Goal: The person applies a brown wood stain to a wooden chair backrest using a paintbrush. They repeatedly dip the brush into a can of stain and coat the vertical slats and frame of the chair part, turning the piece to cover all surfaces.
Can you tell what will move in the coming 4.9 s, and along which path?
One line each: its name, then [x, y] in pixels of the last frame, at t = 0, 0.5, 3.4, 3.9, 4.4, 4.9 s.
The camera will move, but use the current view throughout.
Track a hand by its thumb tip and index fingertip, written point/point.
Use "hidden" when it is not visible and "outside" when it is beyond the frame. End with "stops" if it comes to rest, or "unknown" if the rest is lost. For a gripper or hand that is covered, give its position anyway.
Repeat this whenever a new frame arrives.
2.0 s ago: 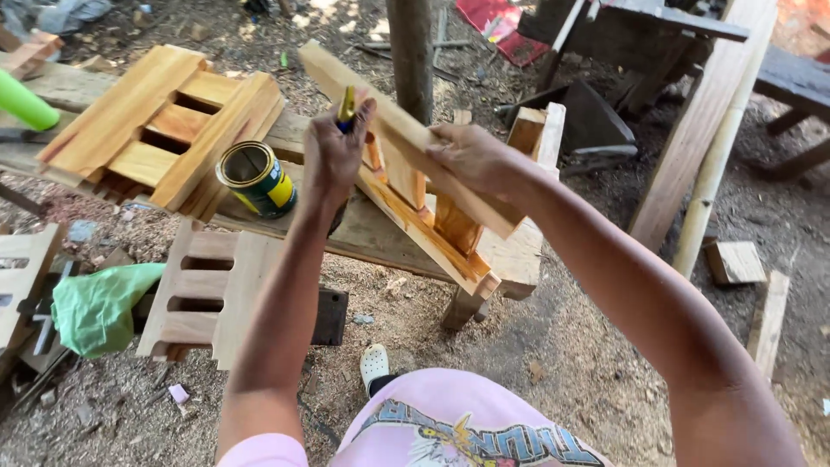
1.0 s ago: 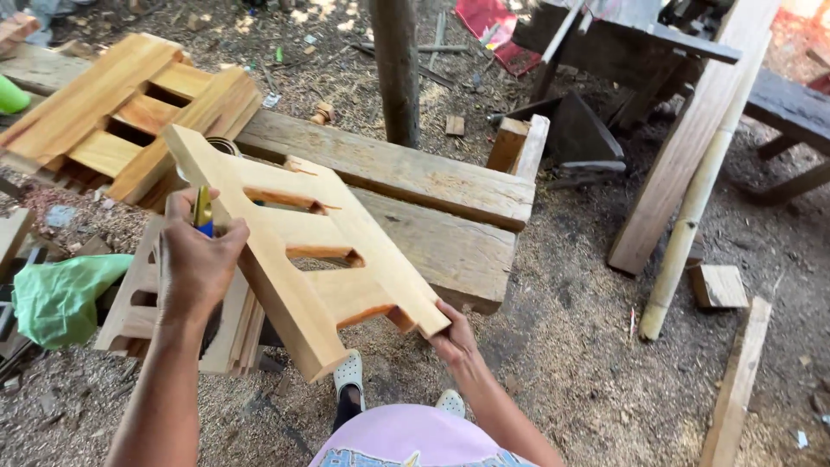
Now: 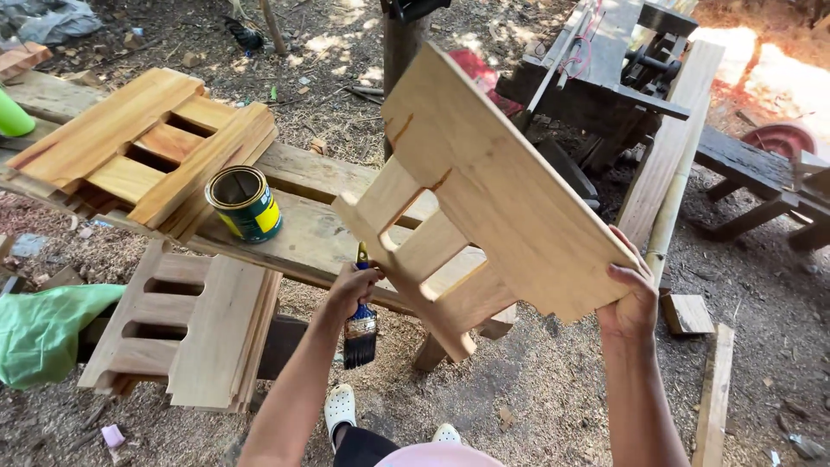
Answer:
wooden chair backrest with slats: [473, 214] [457, 207] hidden hidden [474, 212] [474, 215]
blue and yellow paintbrush: [361, 309] [375, 300] [213, 156] [208, 148] [176, 150] [225, 179]
left hand: [381, 273]/[379, 275] [393, 265]/[400, 270] [218, 127]/[211, 137] [214, 120]/[207, 128] [149, 127]/[153, 139] [190, 170]/[194, 185]
right hand: [608, 271]/[613, 230] [584, 238]/[580, 190] unknown

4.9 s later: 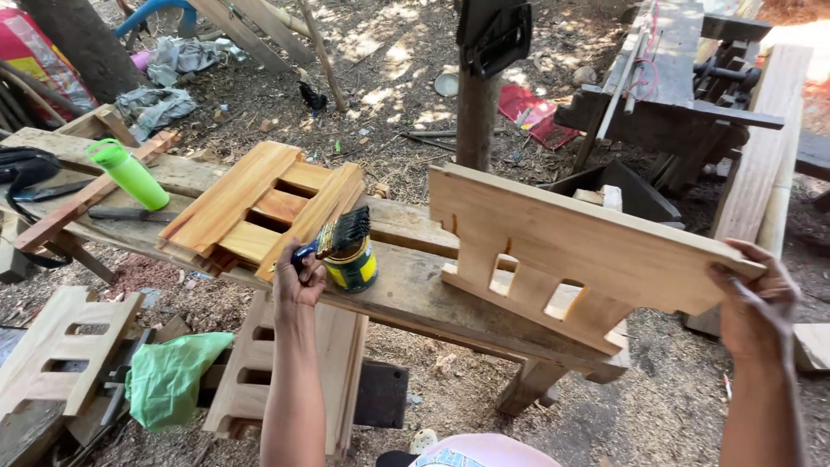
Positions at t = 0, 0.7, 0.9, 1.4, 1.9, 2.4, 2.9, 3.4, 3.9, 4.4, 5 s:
wooden chair backrest with slats: [571, 257] [565, 253] [563, 253] [557, 249] [550, 246] stops
blue and yellow paintbrush: [324, 243] [590, 300] [508, 253] [491, 261] [434, 247] [568, 328] [424, 256] [407, 248] [475, 287] [596, 332] [570, 262]
left hand: [296, 238]/[299, 251] [575, 319]/[568, 309] [494, 267]/[491, 266] [483, 283]/[497, 287] [425, 262]/[417, 258] [563, 344]/[560, 337] [429, 272]/[431, 275] [408, 261]/[407, 258] [476, 307]/[477, 301] [593, 358]/[589, 353] [540, 278]/[554, 272]
right hand: [713, 266]/[731, 249] [733, 235]/[706, 232] [731, 239]/[711, 239] [725, 236]/[722, 247] [720, 233]/[716, 233] [718, 228]/[721, 227] [722, 228]/[719, 231] [722, 226]/[719, 228] [722, 227]/[720, 216] [715, 228]/[712, 220] [709, 230]/[708, 222]

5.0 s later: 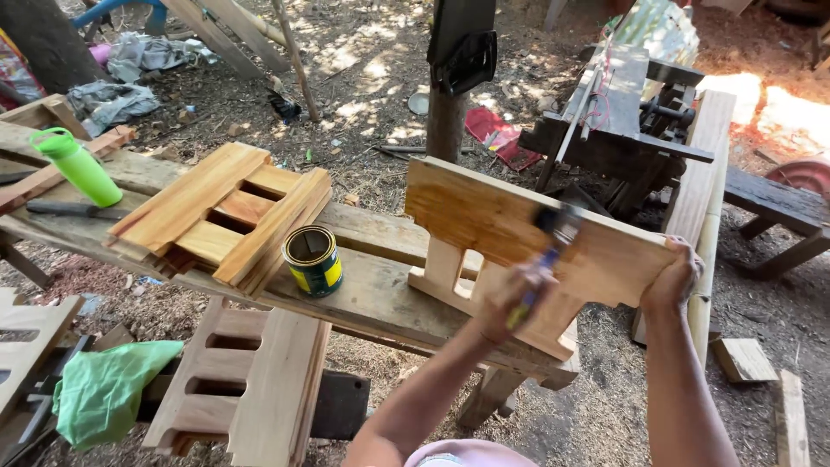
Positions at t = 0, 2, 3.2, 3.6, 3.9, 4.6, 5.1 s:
blue and yellow paintbrush: [547, 262] [313, 227] [298, 217] [301, 217] [299, 215] [278, 208] [269, 251]
left hand: [519, 276]/[533, 271] [321, 210]/[315, 214] [308, 192]/[297, 197] [310, 192]/[300, 196] [310, 190]/[299, 198] [284, 188]/[277, 198] [256, 232]/[254, 240]

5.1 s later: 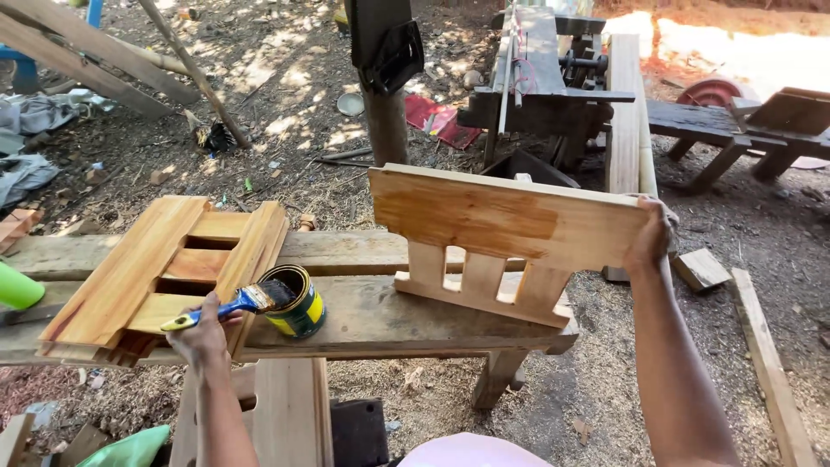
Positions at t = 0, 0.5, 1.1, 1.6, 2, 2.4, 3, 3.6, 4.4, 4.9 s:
wooden chair backrest with slats: [499, 240] [498, 238] [512, 235] [506, 241] [512, 242] [529, 241] [510, 242] [499, 241] [507, 236] [515, 234]
blue and yellow paintbrush: [231, 307] [308, 293] [538, 276] [479, 245] [519, 252] [513, 260] [466, 242] [375, 222] [344, 238] [423, 269]
left hand: [210, 291]/[210, 300] [286, 303]/[286, 303] [521, 292]/[516, 286] [446, 242]/[445, 242] [498, 255]/[492, 257] [494, 270]/[491, 271] [445, 255]/[440, 255] [385, 240]/[383, 235] [348, 253]/[343, 252] [421, 287]/[423, 298]
right hand: [643, 203]/[632, 198] [635, 203]/[617, 201] [641, 193]/[605, 192] [614, 237]/[604, 209] [608, 237]/[601, 214] [614, 237]/[604, 213] [635, 216]/[614, 229] [634, 209]/[621, 210] [643, 200]/[633, 198] [650, 193]/[639, 191]

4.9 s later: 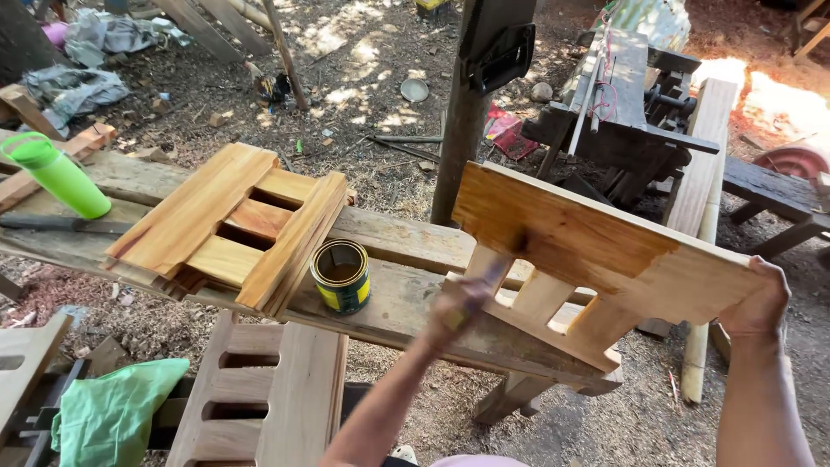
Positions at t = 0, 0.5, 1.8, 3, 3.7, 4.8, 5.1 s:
wooden chair backrest with slats: [586, 266] [584, 262] [573, 266] [631, 286] [614, 290] [626, 297] [623, 295]
blue and yellow paintbrush: [490, 279] [483, 284] [555, 319] [547, 232] [578, 244] [611, 236] [484, 212]
left hand: [483, 297]/[483, 309] [489, 307]/[490, 306] [569, 356]/[564, 339] [538, 198]/[533, 226] [573, 228]/[563, 251] [604, 200]/[591, 226] [472, 181]/[469, 205]
right hand: [757, 259]/[742, 254] [755, 259]/[742, 247] [743, 267]/[725, 261] [755, 290]/[714, 287] [737, 296]/[702, 293] [745, 299]/[709, 296] [744, 297]/[706, 295]

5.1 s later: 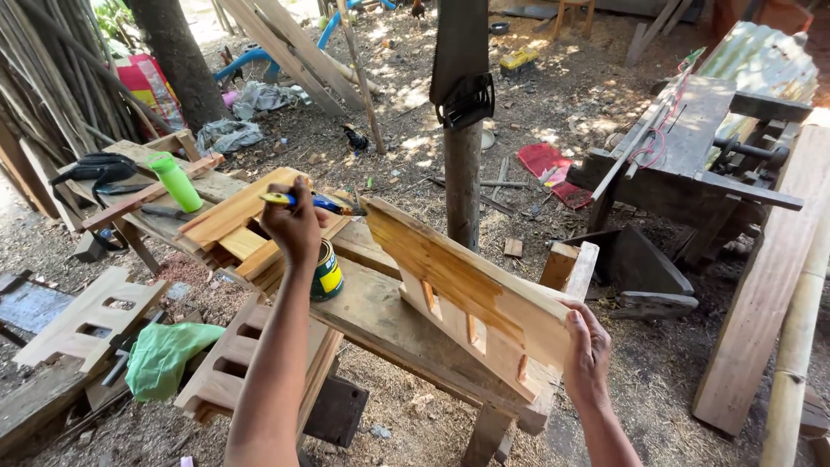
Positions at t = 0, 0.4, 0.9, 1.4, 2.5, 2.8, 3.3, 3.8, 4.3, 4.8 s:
wooden chair backrest with slats: [467, 296] [456, 300] [438, 327] [456, 315] [471, 293] [471, 287] [470, 292] [441, 309] [440, 339] [442, 328]
blue and yellow paintbrush: [318, 202] [375, 289] [390, 377] [355, 285] [482, 281] [512, 292] [485, 295] [315, 308] [360, 275] [341, 274]
left hand: [301, 178]/[305, 196] [360, 274]/[358, 293] [358, 363]/[359, 375] [324, 270]/[331, 284] [467, 258]/[457, 279] [506, 269]/[499, 287] [472, 274]/[463, 290] [307, 272]/[298, 292] [372, 278]/[356, 274] [359, 280]/[342, 273]
right hand: [577, 313]/[554, 311] [565, 332]/[545, 319] [539, 384]/[519, 365] [565, 349]/[542, 339] [536, 323]/[545, 305] [528, 324]/[535, 310] [527, 328]/[536, 312] [511, 376]/[521, 354] [503, 403]/[513, 377] [508, 393]/[516, 373]

